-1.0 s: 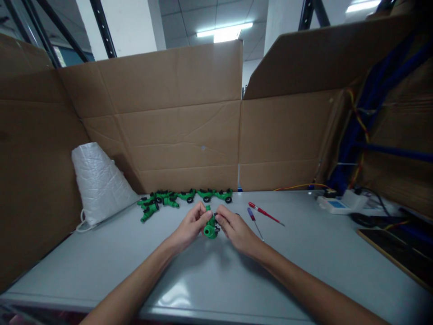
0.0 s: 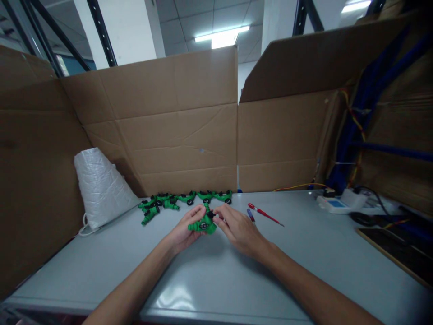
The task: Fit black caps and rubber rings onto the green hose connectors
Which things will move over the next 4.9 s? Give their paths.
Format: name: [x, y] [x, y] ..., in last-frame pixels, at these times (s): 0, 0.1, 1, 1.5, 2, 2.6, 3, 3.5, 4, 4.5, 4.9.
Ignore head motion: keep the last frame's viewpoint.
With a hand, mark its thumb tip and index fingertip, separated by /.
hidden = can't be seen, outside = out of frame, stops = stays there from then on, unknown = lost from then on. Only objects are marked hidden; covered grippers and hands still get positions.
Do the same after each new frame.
left hand: [206, 209]/[204, 216] [206, 209]/[205, 215] [212, 216]/[208, 222] [212, 215]/[208, 219] [212, 217]/[209, 221] [212, 213]/[207, 218] [212, 213]/[207, 219] [212, 213]/[209, 221] [212, 215]/[211, 224] [212, 215]/[214, 224] [212, 214]/[210, 224]
right hand: [217, 219]/[214, 217] [217, 219]/[213, 216] [216, 224]/[218, 229] stops

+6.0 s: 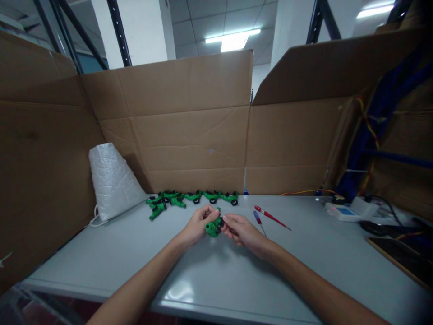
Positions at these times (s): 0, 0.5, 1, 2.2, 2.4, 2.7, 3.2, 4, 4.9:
green hose connector with black fittings: [214, 227] [215, 228] [217, 231] [224, 236] [223, 238] [224, 240] [221, 239] [219, 233] [222, 234]
left hand: [219, 211]/[217, 218] [221, 213]/[220, 221] [220, 213]/[221, 223] [223, 227]/[220, 231] [221, 229]/[219, 234] [221, 229]/[219, 234] [220, 226]/[218, 233] stops
right hand: [222, 215]/[225, 229] [228, 209]/[227, 212] [226, 212]/[227, 218] [228, 219]/[231, 225] [227, 223]/[231, 230] [228, 225]/[232, 232] [230, 222]/[231, 229] [236, 217]/[236, 217] [230, 221]/[225, 222]

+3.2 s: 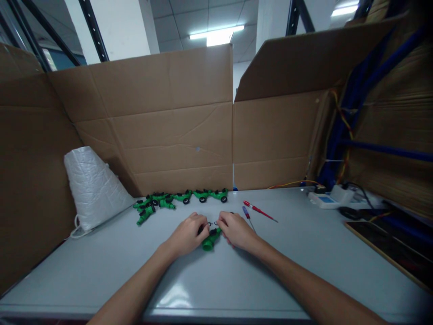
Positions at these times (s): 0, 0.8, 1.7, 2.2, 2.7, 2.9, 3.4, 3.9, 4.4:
green hose connector with black fittings: [210, 238] [207, 233] [210, 234] [206, 234] [205, 235] [205, 235] [206, 235] [208, 231] [208, 229]
left hand: [208, 226]/[207, 233] [207, 222]/[204, 229] [208, 224]/[206, 230] [197, 214]/[198, 220] [197, 212]/[197, 220] [197, 212]/[197, 220] [199, 213]/[198, 221] [213, 235]/[208, 231] [217, 239]/[206, 230]
right hand: [219, 220]/[220, 227] [225, 214]/[225, 215] [219, 220]/[214, 221] [217, 224]/[208, 225] [218, 224]/[210, 226] [218, 223]/[214, 227] [216, 222]/[218, 224] [217, 216]/[214, 219] [213, 219]/[209, 224]

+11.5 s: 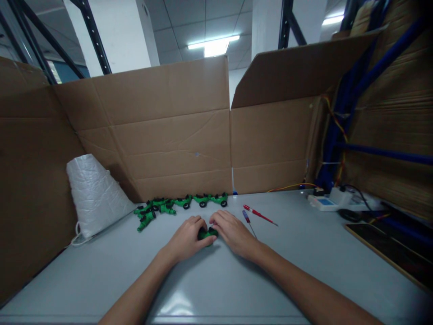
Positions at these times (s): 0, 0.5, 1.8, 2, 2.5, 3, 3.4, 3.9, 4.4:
purple-handled screwdriver: [248, 221] [248, 221] [248, 221] [248, 221] hidden hidden hidden [233, 209] [227, 208]
left hand: [215, 239]/[208, 235] [215, 241]/[209, 235] [216, 240]/[210, 235] [217, 240]/[207, 234] [216, 235]/[212, 228] [216, 233]/[215, 229] [216, 235]/[215, 231] stops
right hand: [215, 227]/[212, 229] [214, 227]/[213, 230] [212, 227]/[213, 229] [216, 220]/[215, 221] [242, 212]/[238, 209] [244, 216]/[235, 212] [243, 214]/[238, 211] [238, 211]/[235, 210] [226, 203]/[227, 201]

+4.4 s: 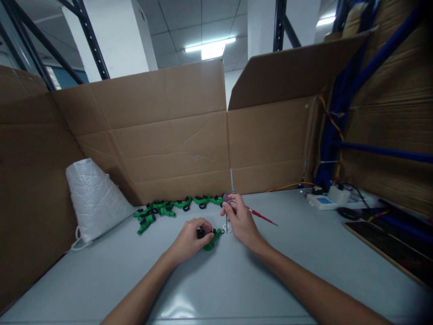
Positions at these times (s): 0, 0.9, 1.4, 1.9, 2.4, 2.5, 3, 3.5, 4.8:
green hose connector with black fittings: [210, 238] [215, 244] stops
purple-handled screwdriver: [226, 209] [221, 214] [218, 214] [215, 213] stops
right hand: [225, 204]/[226, 202] [220, 212]/[219, 206] [217, 212]/[217, 210] [215, 211]/[210, 213] [212, 216]/[215, 217] [213, 214]/[213, 216] [214, 213]/[215, 218] [214, 211]/[211, 215] [213, 214]/[215, 214]

